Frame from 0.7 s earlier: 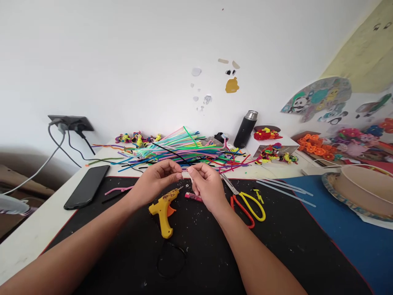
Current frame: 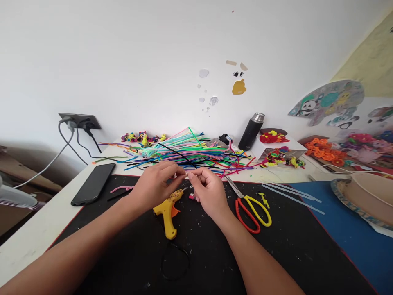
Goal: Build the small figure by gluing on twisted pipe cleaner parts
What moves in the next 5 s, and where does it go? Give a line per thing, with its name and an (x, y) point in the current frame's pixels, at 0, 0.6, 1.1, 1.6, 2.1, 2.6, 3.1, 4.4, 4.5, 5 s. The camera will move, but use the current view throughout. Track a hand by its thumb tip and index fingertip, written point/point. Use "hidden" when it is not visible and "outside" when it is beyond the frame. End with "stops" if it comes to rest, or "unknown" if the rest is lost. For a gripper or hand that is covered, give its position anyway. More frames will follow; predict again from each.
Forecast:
right hand: (189, 173)/(188, 178) (189, 178)/(187, 183) (191, 178)/(191, 183) (191, 180)/(190, 184) (190, 181)/(190, 186) (188, 182)/(189, 187) (187, 182)/(187, 187) (188, 174)/(187, 181) stops

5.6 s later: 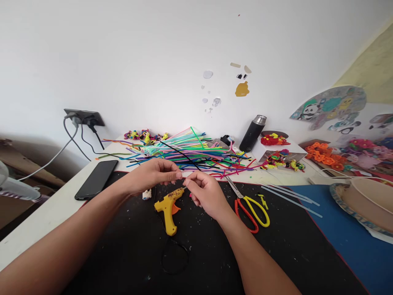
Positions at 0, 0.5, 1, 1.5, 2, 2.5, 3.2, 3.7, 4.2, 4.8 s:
left hand: (185, 176)/(180, 182) (183, 185)/(181, 187) (184, 182)/(180, 186) (184, 181)/(182, 185) (193, 177)/(185, 185) (193, 176)/(183, 183) (192, 176)/(183, 182) (188, 170)/(181, 176) (190, 172)/(182, 180) (191, 174)/(182, 181)
right hand: (184, 182)/(186, 185) (184, 182)/(184, 186) (187, 181)/(184, 180) (188, 181)/(186, 184) (192, 179)/(191, 182) (192, 179)/(190, 182) (191, 178)/(190, 182) (192, 175)/(189, 176) (191, 177)/(189, 179) (190, 176)/(190, 179)

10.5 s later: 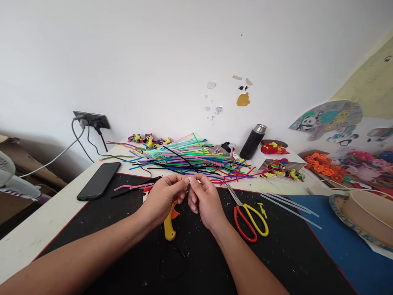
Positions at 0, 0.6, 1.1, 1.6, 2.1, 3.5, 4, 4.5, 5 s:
left hand: (194, 179)/(188, 188) (195, 183)/(190, 186) (190, 177)/(184, 184) (192, 180)/(185, 187) (191, 182)/(187, 187) (183, 184)/(187, 184) stops

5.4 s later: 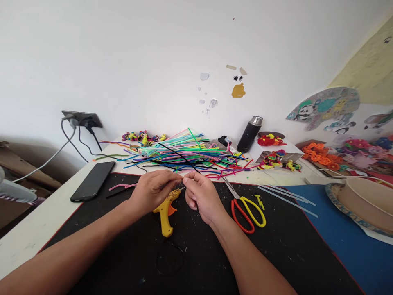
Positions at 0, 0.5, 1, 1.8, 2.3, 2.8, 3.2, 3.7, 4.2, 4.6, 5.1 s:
left hand: (178, 179)/(182, 180) (182, 179)/(183, 181) (183, 180)/(178, 186) (179, 183)/(174, 186) (180, 182)/(174, 187) (182, 182)/(177, 187) (176, 180)/(177, 183) stops
right hand: (182, 177)/(186, 182) (183, 177)/(187, 181) (181, 179)/(184, 184) (178, 184)/(178, 185) (180, 184)/(180, 188) stops

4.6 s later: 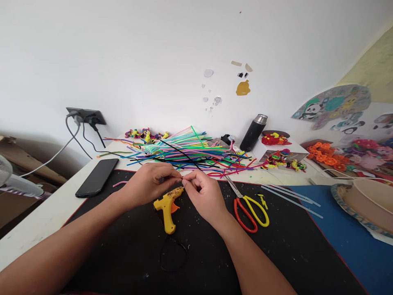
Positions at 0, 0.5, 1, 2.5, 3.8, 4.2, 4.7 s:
left hand: (179, 178)/(182, 182) (180, 179)/(181, 181) (186, 181)/(182, 182) (188, 181)/(182, 182) (188, 182)/(180, 183) (186, 185)/(178, 185) (186, 181)/(179, 183)

